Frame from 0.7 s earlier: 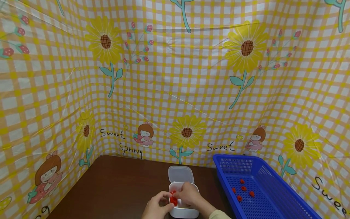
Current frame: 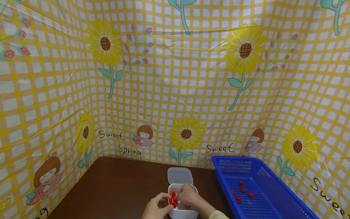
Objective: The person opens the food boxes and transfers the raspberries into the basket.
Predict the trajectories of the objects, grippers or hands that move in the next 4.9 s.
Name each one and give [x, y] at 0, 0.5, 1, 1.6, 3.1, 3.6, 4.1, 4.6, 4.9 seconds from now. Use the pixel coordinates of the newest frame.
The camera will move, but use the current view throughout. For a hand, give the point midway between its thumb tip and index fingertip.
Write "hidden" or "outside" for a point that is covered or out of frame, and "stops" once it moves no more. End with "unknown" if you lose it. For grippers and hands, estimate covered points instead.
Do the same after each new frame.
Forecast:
red raspberry: [176, 199] [177, 199] [179, 198] [181, 187] [219, 166] [228, 171] [233, 177] [238, 180] [239, 186]
right hand: [187, 199] [189, 198] [189, 196] [191, 186] [228, 165] [239, 170] [245, 175] [249, 177] [245, 173]

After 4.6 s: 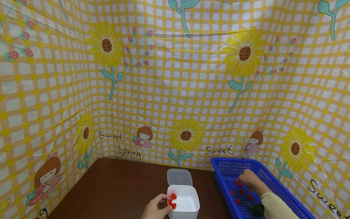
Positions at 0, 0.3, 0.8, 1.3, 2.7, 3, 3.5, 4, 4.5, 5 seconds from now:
red raspberry: [237, 182] [238, 188] [242, 199] stops
right hand: [248, 178] [244, 175] [222, 166] [205, 169] [184, 186] [184, 189] [184, 194] [184, 195] [184, 198] [183, 199]

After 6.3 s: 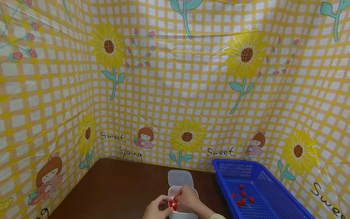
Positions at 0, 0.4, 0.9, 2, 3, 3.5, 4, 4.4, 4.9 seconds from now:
red raspberry: [175, 200] [175, 196] [181, 187] [205, 170] [229, 170] [234, 177] [237, 182] [239, 186] [239, 186]
right hand: [186, 199] [185, 195] [192, 187] [215, 169] [238, 170] [245, 178] [246, 179] [238, 172] [219, 170]

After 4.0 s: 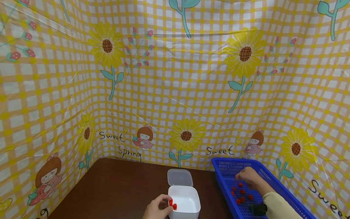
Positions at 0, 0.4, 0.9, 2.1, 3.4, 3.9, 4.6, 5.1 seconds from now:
right hand: [245, 177] [237, 171] [218, 169] [192, 180] [181, 195] [179, 198] stops

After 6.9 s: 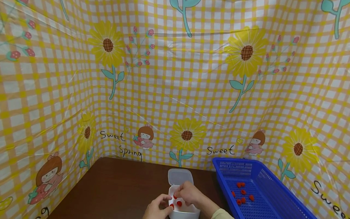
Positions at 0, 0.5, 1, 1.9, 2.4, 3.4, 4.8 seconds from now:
red raspberry: [176, 196] [184, 186] [198, 173] [221, 167] [231, 174] [231, 190] [231, 190]
right hand: [184, 195] [192, 184] [206, 171] [229, 164] [242, 172] [229, 168] [193, 188]

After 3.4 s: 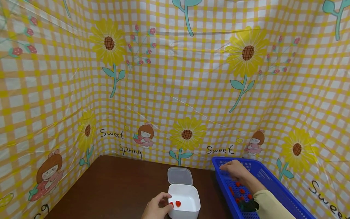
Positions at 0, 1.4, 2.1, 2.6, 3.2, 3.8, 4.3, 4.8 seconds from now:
right hand: [228, 167] [193, 186] [188, 201] [186, 200] [185, 199] stops

